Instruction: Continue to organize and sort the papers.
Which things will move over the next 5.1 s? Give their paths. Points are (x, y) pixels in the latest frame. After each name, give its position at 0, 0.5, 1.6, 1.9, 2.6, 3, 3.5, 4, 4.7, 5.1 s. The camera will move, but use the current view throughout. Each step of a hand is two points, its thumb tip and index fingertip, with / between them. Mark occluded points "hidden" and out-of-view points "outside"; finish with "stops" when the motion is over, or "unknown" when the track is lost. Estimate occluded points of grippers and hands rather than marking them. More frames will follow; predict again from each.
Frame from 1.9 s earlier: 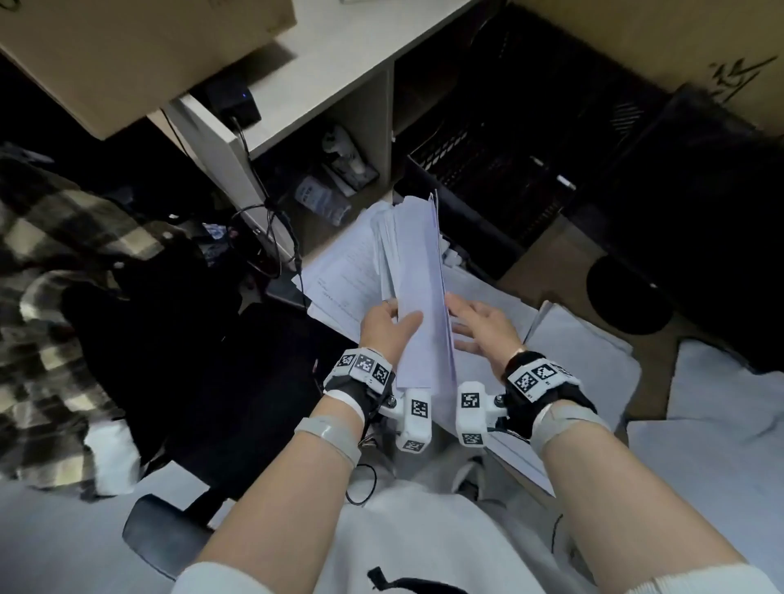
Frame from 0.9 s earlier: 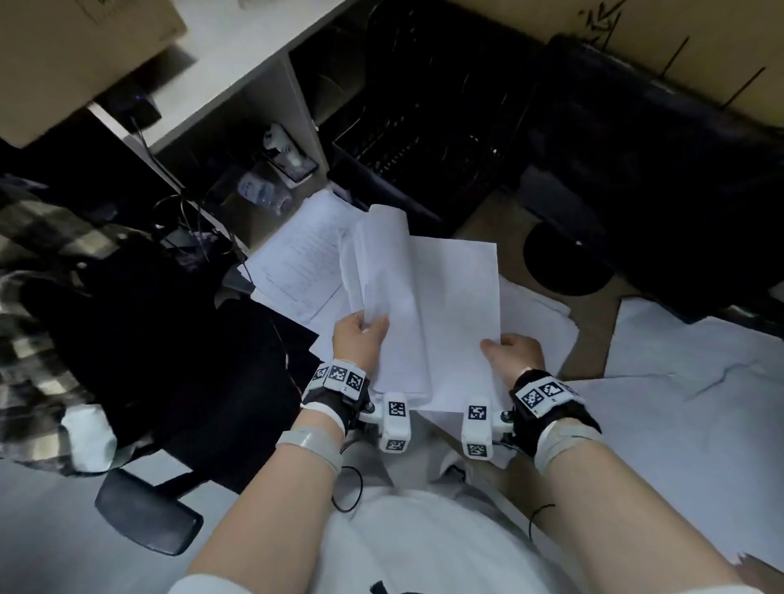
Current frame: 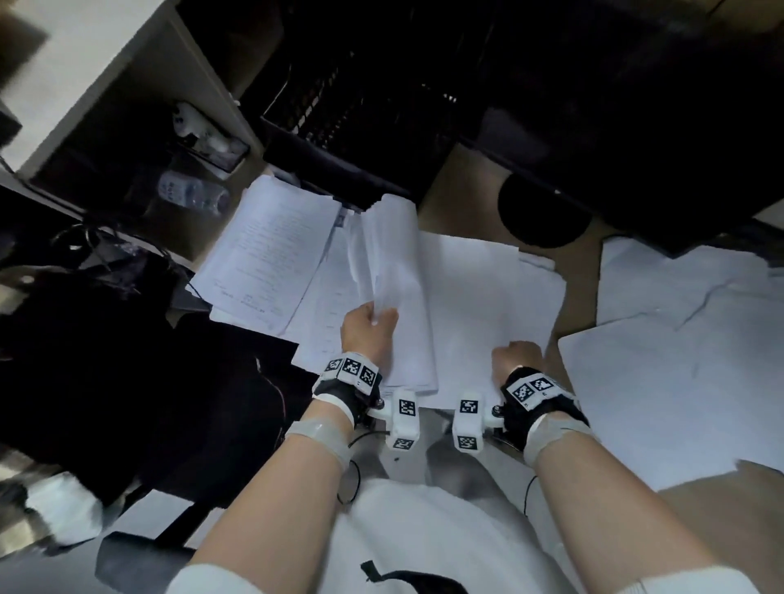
thick curled stack of white papers: (394, 291) (457, 332) (461, 331) (457, 335) (461, 321) (446, 329) (444, 319) (445, 316) (192, 312) (163, 307)
blank white sheet: (472, 316) (500, 333) (505, 301) stops
white sheet with faint printed rows: hidden hidden hidden hidden hidden (502, 304) (507, 303) (503, 316) (287, 294) (247, 267)
left hand: (392, 311)/(395, 317) (457, 351)/(452, 354) (450, 353)/(447, 351) (447, 358)/(446, 356) (456, 330)/(465, 358) (456, 361)/(455, 372) (447, 355)/(451, 360) (453, 349)/(446, 356) (216, 341)/(219, 339) (177, 339)/(181, 339)
right hand: (502, 352)/(504, 352) (525, 356)/(542, 342) (526, 353)/(501, 329) (530, 359)/(501, 329) (473, 375)/(482, 331) (515, 343)/(516, 362) (520, 331)/(548, 360) (509, 334)/(522, 354) (345, 321)/(361, 335) (280, 298)/(280, 304)

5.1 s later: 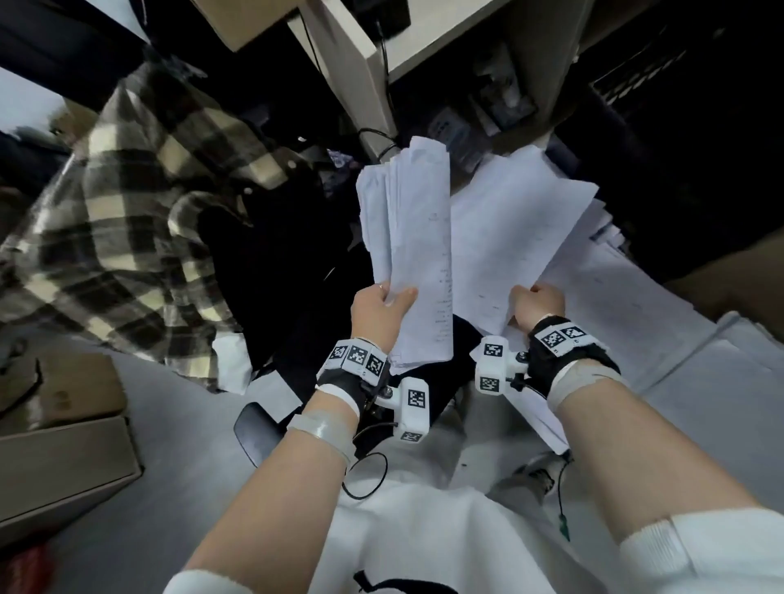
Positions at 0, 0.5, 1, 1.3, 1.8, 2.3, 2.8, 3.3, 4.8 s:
thick curled stack of white papers: (412, 251) (435, 265) (481, 302) (535, 327) (505, 344) (438, 277) (421, 258) (444, 274) (441, 272)
white sheet with faint printed rows: (512, 251) (526, 237) (587, 233) (587, 233) (587, 233) (587, 233) hidden hidden hidden
white sheet with printed text: hidden hidden hidden (608, 325) (651, 362) (605, 229) (515, 208) (525, 226) hidden
left hand: (410, 289)/(410, 289) (435, 298)/(429, 297) (474, 312)/(471, 329) (526, 344)/(520, 373) (517, 384)/(511, 389) (446, 314)/(439, 325) (424, 296)/(422, 302) (448, 304)/(446, 310) (453, 283)/(443, 295)
right hand: (516, 295)/(515, 302) (514, 309)/(514, 298) (521, 331)/(527, 312) (568, 383)/(578, 355) (708, 412)/(685, 430) (561, 280)/(550, 290) (483, 248)/(514, 238) (520, 280)/(533, 280) (497, 279)/(510, 291)

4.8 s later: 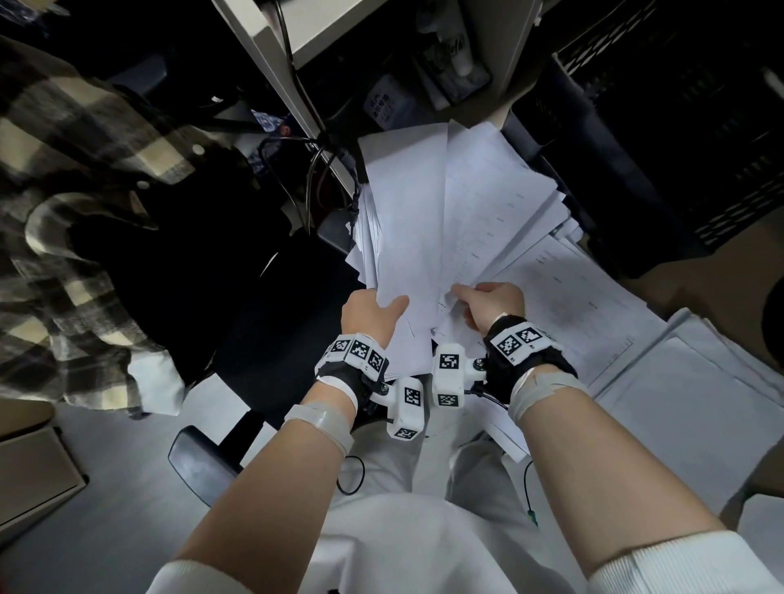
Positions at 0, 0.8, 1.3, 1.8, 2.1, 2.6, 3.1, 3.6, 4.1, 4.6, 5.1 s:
thick curled stack of white papers: (390, 282) (389, 264) (422, 278) (421, 322) (410, 306) (384, 293) (416, 304) (541, 368) (526, 355) (516, 350) (516, 340)
white sheet with a column of short labels: (492, 214) (565, 250) (564, 333) (553, 353) (559, 337) (580, 314) (580, 314) (581, 345) (573, 335) (579, 342) (580, 338)
white sheet with a long column of text: (407, 208) (416, 212) (484, 218) (485, 235) (485, 235) (475, 229) (487, 266) stops
left hand: (403, 295)/(394, 307) (405, 293)/(400, 307) (438, 298)/(425, 318) (427, 344)/(422, 364) (416, 323)/(413, 341) (386, 312)/(381, 331) (419, 325)/(402, 351) (532, 386)/(518, 416) (521, 380)/(512, 403) (505, 371)/(492, 391) (512, 366)/(501, 384)
right hand: (451, 288)/(466, 301) (591, 321)/(609, 319) (594, 401)/(590, 392) (582, 423)/(571, 424) (574, 398)/(601, 409) (480, 309)/(475, 300) (493, 321)/(501, 311) (603, 415)/(643, 392) (586, 405)/(605, 372) (566, 378)/(576, 396) (607, 398)/(629, 407)

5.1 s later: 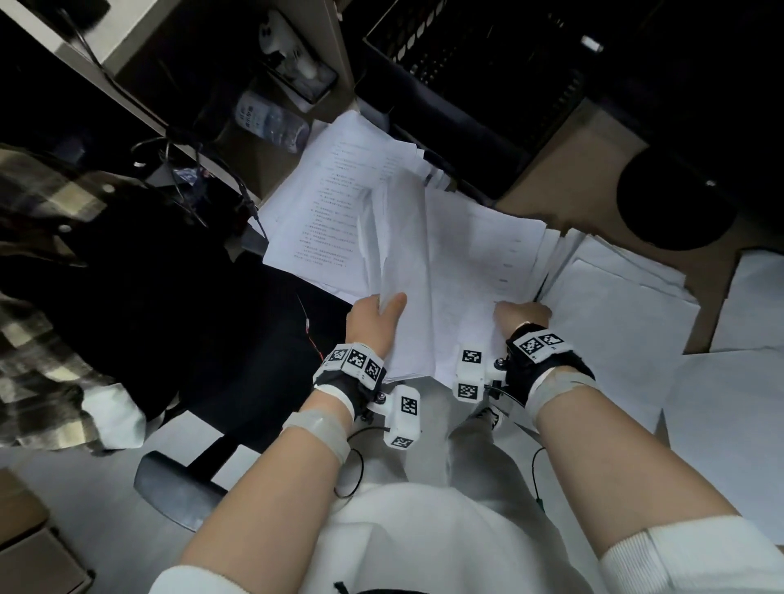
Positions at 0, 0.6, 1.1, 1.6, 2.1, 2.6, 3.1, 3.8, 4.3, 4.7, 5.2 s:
thick curled stack of white papers: (399, 272) (452, 263) (442, 299) (347, 256) (250, 244) (300, 217) (321, 211) (375, 221) (325, 227) (308, 234) (363, 249)
white sheet with a column of short labels: (480, 269) (498, 245) (498, 245) (498, 245) (498, 245) (498, 245) (498, 245) (498, 245) (498, 245) hidden hidden
white sheet with a short paragraph: hidden hidden (515, 269) (447, 259) (378, 220) (290, 214) stops
white sheet with a few text lines: hidden hidden hidden hidden hidden hidden (356, 179) (547, 227) (435, 235) (461, 262) (469, 266)
left hand: (401, 294)/(400, 314) (477, 286)/(483, 293) (448, 328)/(458, 328) (348, 294)/(354, 298) (257, 282)/(260, 282) (298, 234)/(300, 263) (324, 232)/(306, 264) (378, 260)/(378, 274) (322, 270)/(324, 278) (313, 274)/(313, 286) (348, 257)/(369, 281)
right hand: (502, 307)/(531, 312) (475, 321)/(472, 276) (561, 317)/(561, 336) (489, 303)/(491, 323) (410, 265)/(410, 261) (335, 240)/(342, 227) (385, 197)/(386, 214) (569, 287)/(578, 286) (397, 291)/(408, 285) (408, 286)/(430, 278) (395, 286)/(397, 257)

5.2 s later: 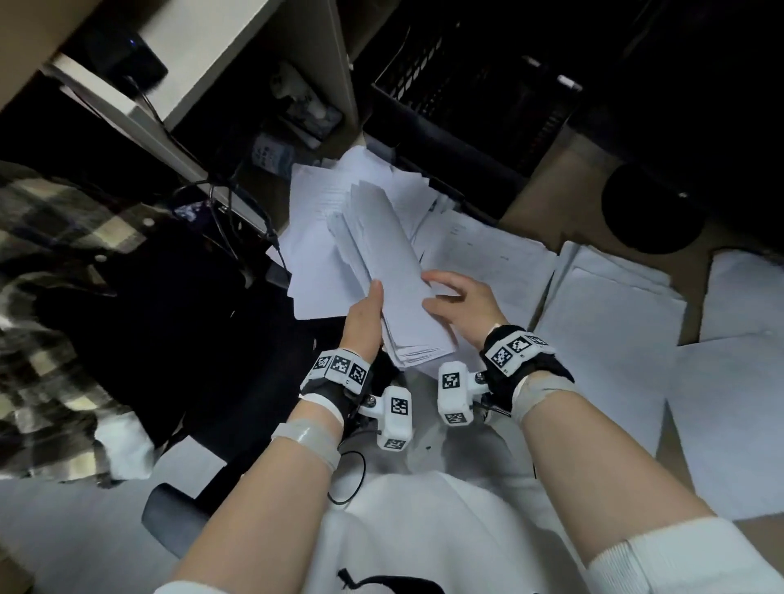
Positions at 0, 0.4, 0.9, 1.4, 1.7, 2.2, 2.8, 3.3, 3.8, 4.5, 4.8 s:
thick curled stack of white papers: (392, 272) (417, 275) (405, 282) (390, 269) (418, 284) (363, 267) (416, 272) (295, 262) (359, 250) (422, 292) (413, 312)
white sheet with a block of text: hidden hidden hidden (452, 267) (478, 299) (467, 294) (486, 285) (389, 229) (331, 242) stops
off-white sheet with a printed table: hidden hidden hidden hidden hidden hidden hidden hidden (390, 225) (462, 287) (445, 298)
left hand: (379, 280)/(400, 301) (424, 292)/(431, 311) (427, 312)/(420, 318) (390, 310)/(393, 318) (408, 322)/(407, 331) (362, 310)/(363, 321) (415, 319)/(417, 334) (302, 312)/(304, 320) (383, 298)/(369, 294) (445, 319)/(439, 346) (430, 335)/(440, 342)
right hand: (424, 304)/(422, 277) (428, 337)/(441, 290) (416, 333)/(416, 318) (473, 312)/(473, 337) (490, 326)/(497, 345) (503, 334)/(497, 336) (517, 329)/(506, 330) (387, 273)/(387, 268) (387, 284)/(394, 273) (517, 294)/(512, 307) (526, 310)/(521, 324)

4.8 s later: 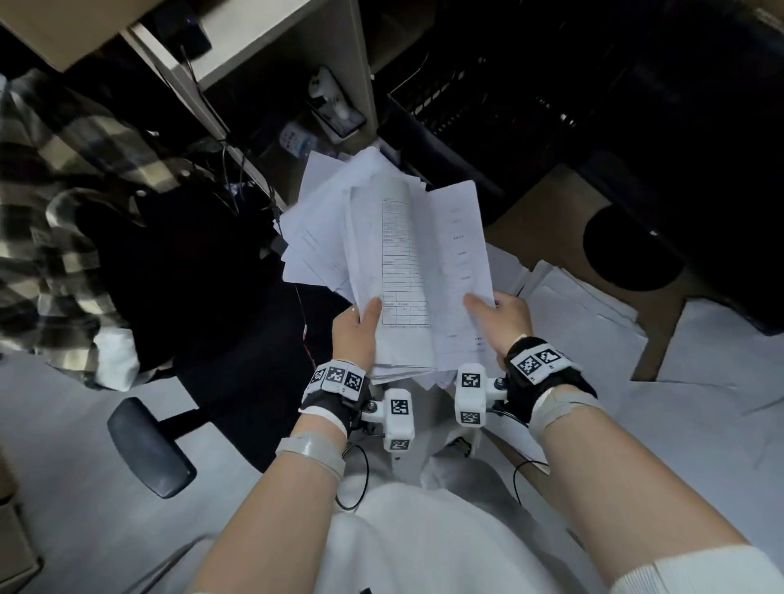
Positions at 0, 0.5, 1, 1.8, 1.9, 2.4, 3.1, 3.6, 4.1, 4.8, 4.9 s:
thick curled stack of white papers: (368, 276) (349, 251) (380, 239) (419, 254) (419, 252) (401, 233) (352, 215) (430, 249) (486, 291) (323, 241) (323, 233)
white sheet with a column of short labels: (458, 272) (464, 301) (492, 263) (492, 263) (492, 263) (492, 263) (492, 263) (492, 263) (492, 263) hidden hidden
off-white sheet with a printed table: (398, 269) (378, 252) (414, 245) (467, 249) (460, 255) (441, 238) (430, 209) (475, 260) (546, 319) (447, 296) (445, 292)
left hand: (377, 299)/(386, 308) (352, 268)/(348, 295) (390, 271)/(382, 278) (413, 276)/(414, 295) (418, 274)/(421, 289) (393, 269)/(396, 264) (349, 246)/(348, 244) (441, 286)/(447, 282) (484, 345)/(495, 349) (327, 275)/(325, 278) (326, 269)/(323, 275)
right hand: (469, 296)/(464, 309) (469, 340)/(473, 346) (418, 271)/(431, 267) (487, 281)/(483, 297) (470, 286)/(470, 286) (458, 247)/(457, 250) (422, 243)/(427, 245) (461, 283)/(467, 278) (569, 358)/(581, 357) (468, 333)/(475, 338) (460, 331)/(473, 329)

